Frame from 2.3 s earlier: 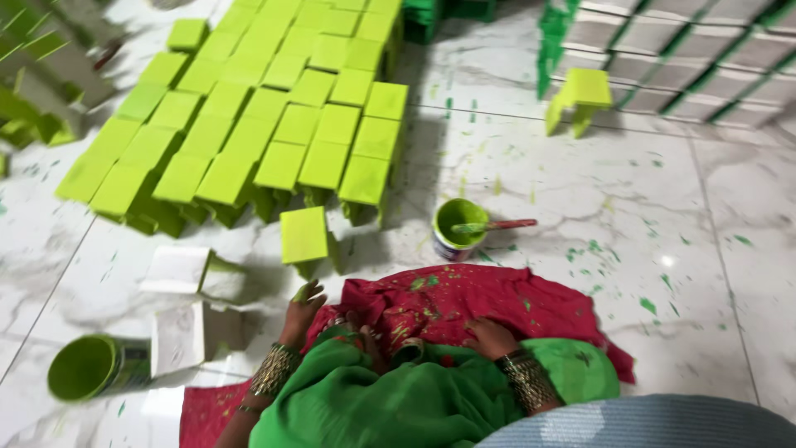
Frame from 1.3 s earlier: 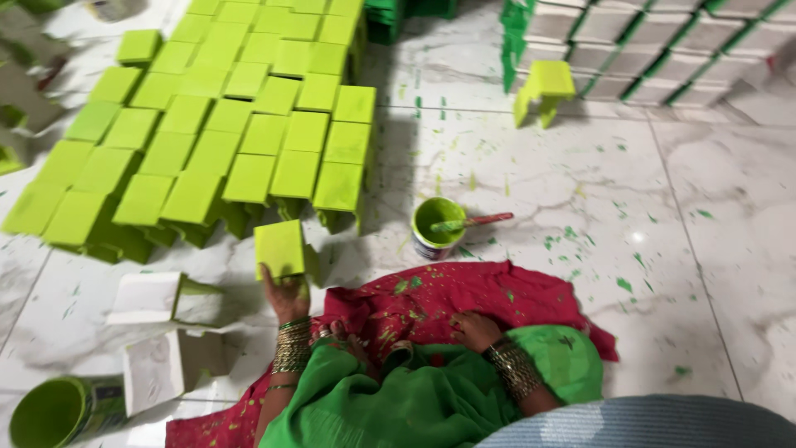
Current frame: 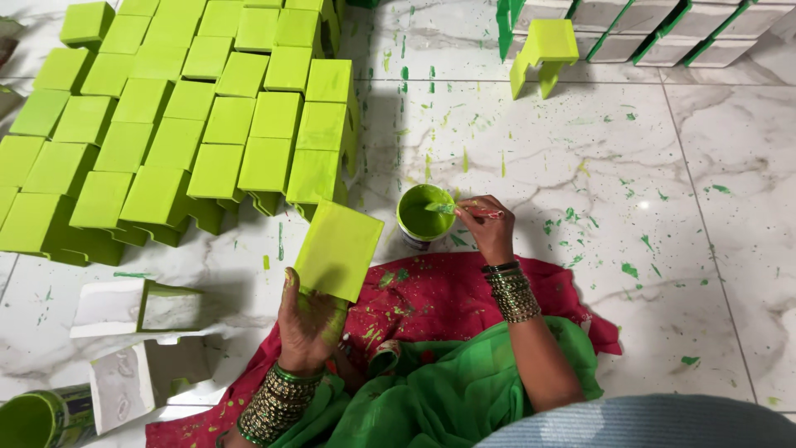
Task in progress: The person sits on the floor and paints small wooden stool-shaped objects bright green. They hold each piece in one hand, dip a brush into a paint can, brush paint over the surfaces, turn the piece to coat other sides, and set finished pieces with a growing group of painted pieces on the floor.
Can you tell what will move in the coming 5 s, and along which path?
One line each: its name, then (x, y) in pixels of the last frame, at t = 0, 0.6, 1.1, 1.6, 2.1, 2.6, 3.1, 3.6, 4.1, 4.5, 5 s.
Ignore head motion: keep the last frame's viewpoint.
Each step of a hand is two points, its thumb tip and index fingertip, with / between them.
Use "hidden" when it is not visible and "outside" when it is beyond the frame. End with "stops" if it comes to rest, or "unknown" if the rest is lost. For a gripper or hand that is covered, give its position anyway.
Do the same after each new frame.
lime green wooden stool: (338, 251) (337, 263) (331, 266) (318, 271) (319, 272) (306, 267) (305, 264) (302, 267) (301, 273) (294, 255) (281, 256)
red-handled paintbrush: (463, 210) (483, 209) (506, 214) (526, 215) (519, 226) (521, 232) (540, 222) (550, 219) (548, 212) (524, 212) (555, 208)
left hand: (287, 270)/(313, 251) (263, 280)/(311, 253) (250, 284)/(298, 255) (236, 289)/(292, 258) (247, 292)/(293, 262) (212, 294)/(266, 257) (210, 296)/(266, 258) (207, 300)/(271, 262) (219, 297)/(273, 258) (207, 288)/(246, 256) (187, 295)/(229, 262)
right hand: (459, 210)/(461, 205) (476, 209)/(487, 205) (508, 211)/(507, 205) (524, 218)/(525, 209) (514, 244)/(515, 232) (519, 250)/(511, 229) (527, 236)/(529, 223) (545, 231)/(544, 215) (545, 223)/(544, 209) (523, 225)/(520, 212) (552, 221)/(554, 208)

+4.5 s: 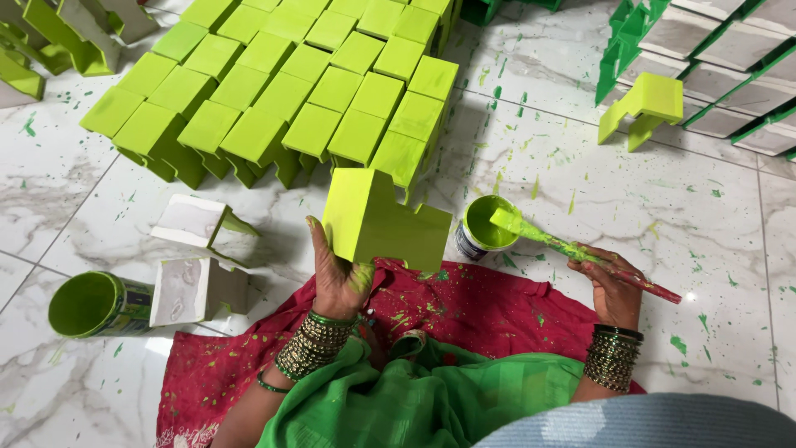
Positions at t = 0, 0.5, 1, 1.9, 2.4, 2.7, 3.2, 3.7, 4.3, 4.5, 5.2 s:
red-handled paintbrush: (585, 256) (617, 262) (530, 273) (521, 284) (546, 305) (500, 269) (495, 296) (514, 317) (526, 314) (497, 302) (515, 330)
left hand: (312, 221)/(347, 206) (293, 221)/(330, 207) (328, 223)/(367, 211) (318, 223)/(357, 212) (314, 224)/(354, 213) (319, 226)/(362, 216) (313, 224)/(355, 212) (309, 227)/(358, 211) (310, 224)/(357, 210) (314, 224)/(362, 212) (303, 226)/(340, 214)
right hand: (588, 264)/(588, 251) (619, 268)/(624, 257) (544, 293)/(554, 274) (535, 306)/(544, 287) (551, 322)/(556, 306) (509, 291)/(517, 272) (501, 322)/(512, 303) (521, 337)/(533, 319) (537, 337)/(549, 318) (506, 326)/(518, 308) (518, 348)/(524, 333)

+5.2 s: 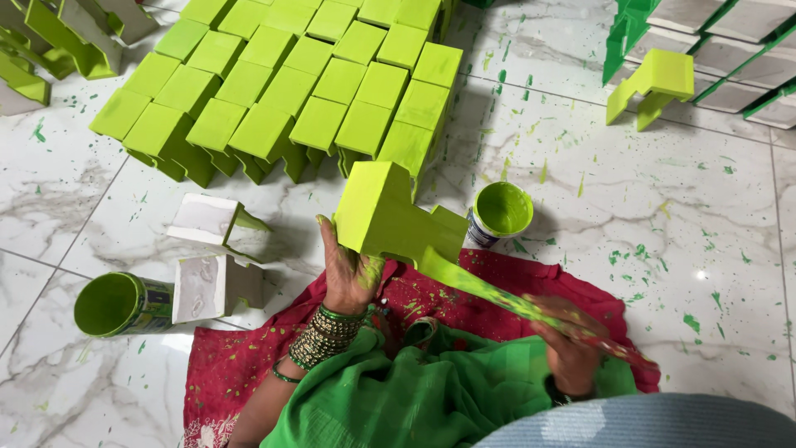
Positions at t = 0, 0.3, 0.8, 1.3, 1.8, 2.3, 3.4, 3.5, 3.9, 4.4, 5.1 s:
red-handled paintbrush: (535, 311) (570, 323) (579, 322) (573, 310) (555, 288) (550, 287) (562, 288) (578, 296) (544, 299) (529, 299) (510, 280)
right hand: (538, 328)/(544, 313) (571, 338)/(582, 324) (574, 331)/(581, 319) (567, 318)/(575, 303) (555, 302)/(563, 285) (555, 305)/(565, 288) (573, 284)/(569, 284) (591, 293)/(586, 293) (559, 297)/(556, 296) (548, 300)/(545, 300) (535, 287)/(525, 274)

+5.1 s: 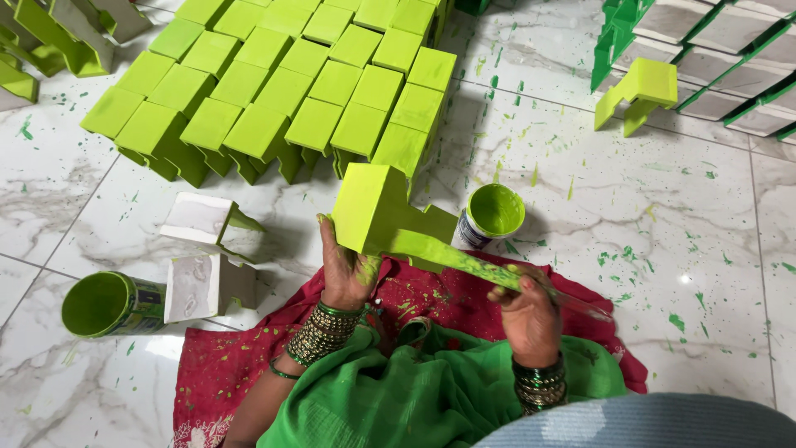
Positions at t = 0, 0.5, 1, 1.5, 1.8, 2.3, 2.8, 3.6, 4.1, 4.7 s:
lime green wooden stool: (388, 214) (387, 213) (390, 210) (391, 212) (388, 213) (381, 208) (371, 198) (378, 231) (382, 229) (402, 220)
red-handled paintbrush: (504, 276) (557, 294) (508, 281) (519, 256) (525, 262) (599, 276) (605, 278) (564, 260) (560, 257) (552, 255)
left hand: (320, 216)/(358, 202) (320, 216)/(362, 203) (326, 215)/(367, 198) (327, 216)/(366, 202) (323, 215)/(364, 200) (407, 245)/(406, 229) (422, 258)/(421, 252) (379, 254)/(380, 246) (384, 255)/(385, 251) (405, 247)/(407, 238)
right hand: (528, 282)/(518, 270) (577, 298)/(569, 287) (529, 283)/(520, 271) (549, 266)/(538, 252) (546, 268)/(536, 257) (614, 282)/(610, 269) (634, 303)/(630, 286) (548, 261)/(550, 256) (545, 260)/(547, 254) (537, 256)/(541, 249)

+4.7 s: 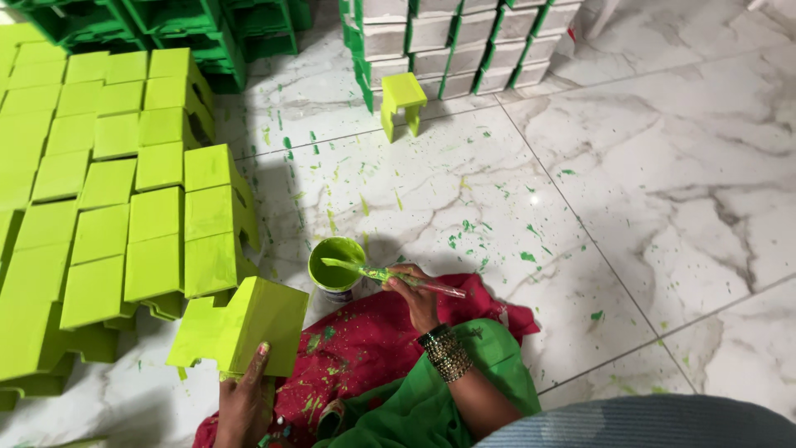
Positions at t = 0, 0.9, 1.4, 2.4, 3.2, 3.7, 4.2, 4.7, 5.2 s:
lime green wooden stool: (244, 329) (234, 327) (229, 320) (244, 324) (247, 328) (234, 336) (239, 336) (241, 335) (234, 341)
red-handled paintbrush: (393, 277) (361, 265) (361, 265) (363, 265) (399, 271) (399, 283) (407, 282) (406, 277) (353, 256)
left hand: (261, 354)/(262, 341) (219, 348)/(228, 321) (223, 343)/(226, 325) (249, 346)/(250, 327) (252, 350)/(255, 330) (236, 361)/(243, 339) (240, 361)/(244, 338) (243, 360)/(247, 339) (235, 367)/(236, 345)
right hand: (392, 278)/(391, 270) (675, 341)/(730, 343) (394, 279)/(412, 239) (363, 268)/(362, 259) (411, 275)/(409, 261) (417, 285)/(411, 275) (420, 280)/(418, 267) (417, 277)/(418, 265) (349, 252)/(364, 252)

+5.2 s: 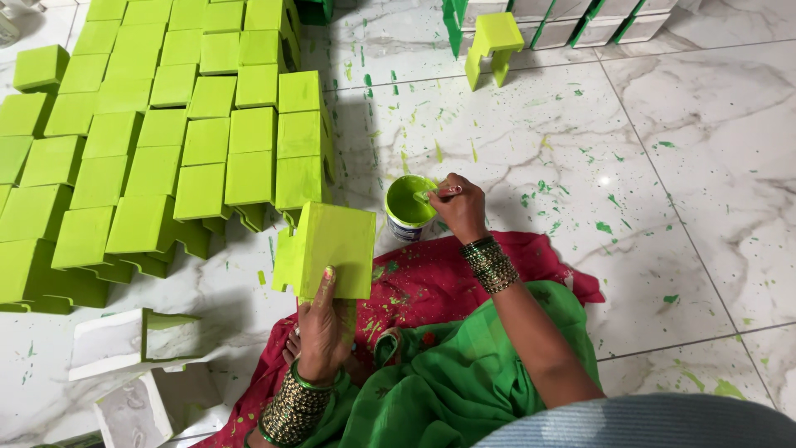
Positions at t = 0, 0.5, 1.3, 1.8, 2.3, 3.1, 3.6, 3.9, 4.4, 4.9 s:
lime green wooden stool: (327, 251) (326, 251) (333, 249) (336, 249) (338, 247) (333, 250) (327, 253) (313, 258) (292, 271) (316, 262)
red-handled paintbrush: (440, 193) (434, 192) (474, 201) (484, 208) (484, 214) (503, 232) (509, 219) (505, 222) (504, 224) (506, 228)
left hand: (328, 274)/(327, 257) (328, 272)/(330, 258) (335, 272)/(338, 257) (336, 271)/(339, 257) (338, 269)/(341, 255) (335, 271)/(338, 256) (330, 277)/(331, 257) (316, 282)/(317, 259) (292, 298)/(295, 274) (312, 287)/(317, 263)
right hand: (431, 192)/(447, 193) (423, 193)/(439, 196) (473, 195)/(480, 201) (491, 203)/(492, 204) (488, 217)/(487, 207) (505, 242)/(503, 230) (522, 216)/(522, 216) (523, 219)/(519, 215) (513, 227)/(518, 220) (516, 230)/(517, 221)

